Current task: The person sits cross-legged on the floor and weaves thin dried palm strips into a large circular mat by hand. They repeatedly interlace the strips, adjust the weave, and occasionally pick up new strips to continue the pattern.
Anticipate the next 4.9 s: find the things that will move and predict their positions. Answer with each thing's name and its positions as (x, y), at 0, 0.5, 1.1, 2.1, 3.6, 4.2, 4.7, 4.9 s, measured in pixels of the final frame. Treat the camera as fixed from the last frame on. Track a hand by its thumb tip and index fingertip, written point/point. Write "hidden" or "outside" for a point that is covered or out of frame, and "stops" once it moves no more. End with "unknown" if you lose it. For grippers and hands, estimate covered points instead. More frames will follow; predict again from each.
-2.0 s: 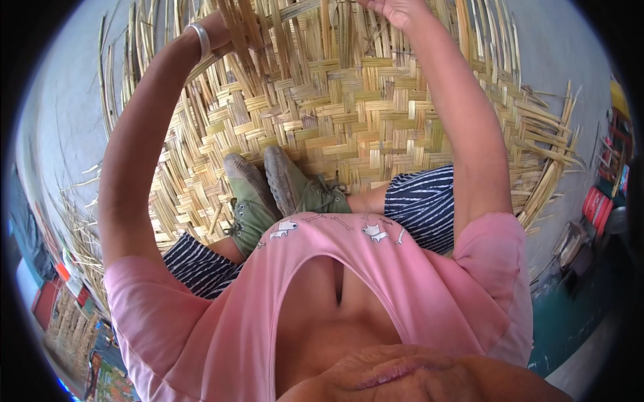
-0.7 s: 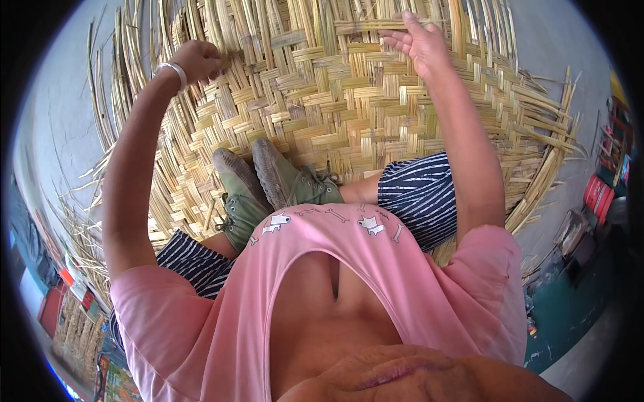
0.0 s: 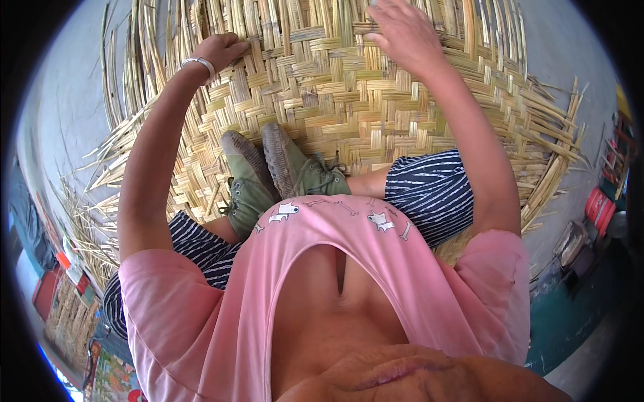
long dried palm strip: (305, 34) (304, 35) (304, 32) (220, 63) (230, 57) (232, 56) stops
left hand: (249, 43)/(235, 53) (249, 44)/(237, 51) (251, 43)/(237, 51) (301, 53)/(302, 31) (356, 11)/(353, 20) (355, 14)/(349, 23) (359, 19)/(356, 22) (363, 26)/(362, 24)
right hand: (382, 27)/(388, 9) (374, 34)/(374, 32) (373, 34)/(376, 33) (371, 38)/(382, 41) outside outside outside outside

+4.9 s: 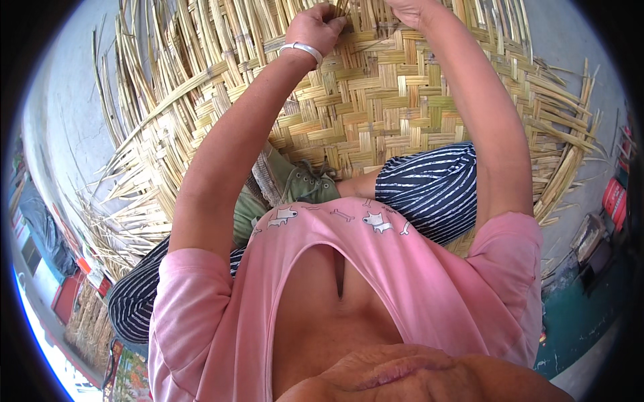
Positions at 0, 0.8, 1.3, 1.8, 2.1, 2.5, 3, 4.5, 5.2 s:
long dried palm strip: (214, 70) (215, 70) (216, 69) (215, 70) (216, 70) (218, 66) (213, 69) (176, 87) (176, 87)
left hand: (343, 21)/(342, 19) (346, 22)/(343, 18) (342, 28)/(344, 19) (349, 47)/(345, 22) (350, 48)/(347, 23) (347, 31)/(346, 17) (343, 30)/(343, 16) (161, 124)/(166, 119) (141, 116)/(148, 109)
right hand: outside (412, 14)/(404, 6) (412, 26)/(406, 19) (407, 22)/(407, 22) (410, 25)/(408, 19) (408, 30)/(394, 11) (403, 35)/(389, 13) (342, 36)/(358, 8) (320, 35)/(333, 11)

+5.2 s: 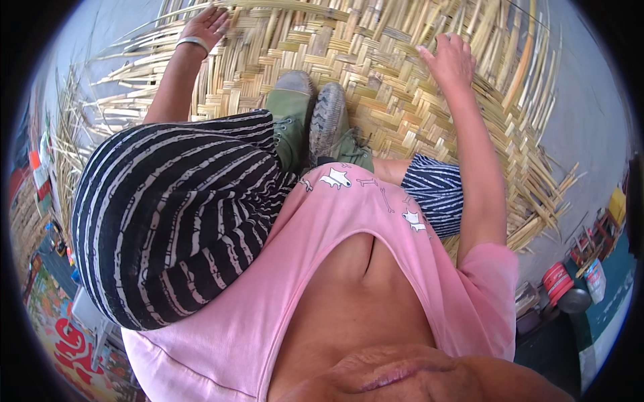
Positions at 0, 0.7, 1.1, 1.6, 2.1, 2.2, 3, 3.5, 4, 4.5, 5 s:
long dried palm strip: (257, 3) (288, 10) outside outside outside outside outside outside outside (269, 6) (240, 5)
left hand: (207, 8)/(214, 7) outside outside outside outside outside outside outside outside outside outside
right hand: (417, 47)/(435, 38) (330, 22)/(336, 18) (335, 11)/(341, 10) (337, 11)/(345, 10) (343, 13)/(351, 14) (344, 12)/(353, 16) (335, 8)/(340, 0) (333, 9)/(343, 4) (332, 13)/(337, 8) (343, 25)/(336, 10) (344, 31)/(336, 13)

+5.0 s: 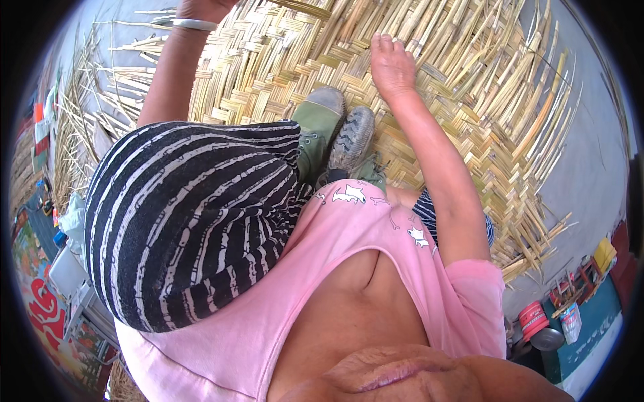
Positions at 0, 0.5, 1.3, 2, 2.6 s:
long dried palm strip: (287, 4) (251, 14) (242, 8) (217, 16) (243, 4)
left hand: outside (200, 1)/(199, 7) (146, 10)/(150, 11) (111, 43)/(115, 43) outside
right hand: (381, 56)/(378, 35) (385, 54)/(381, 39) (388, 54)/(383, 45) (316, 24)/(315, 12) (315, 17)/(324, 17)

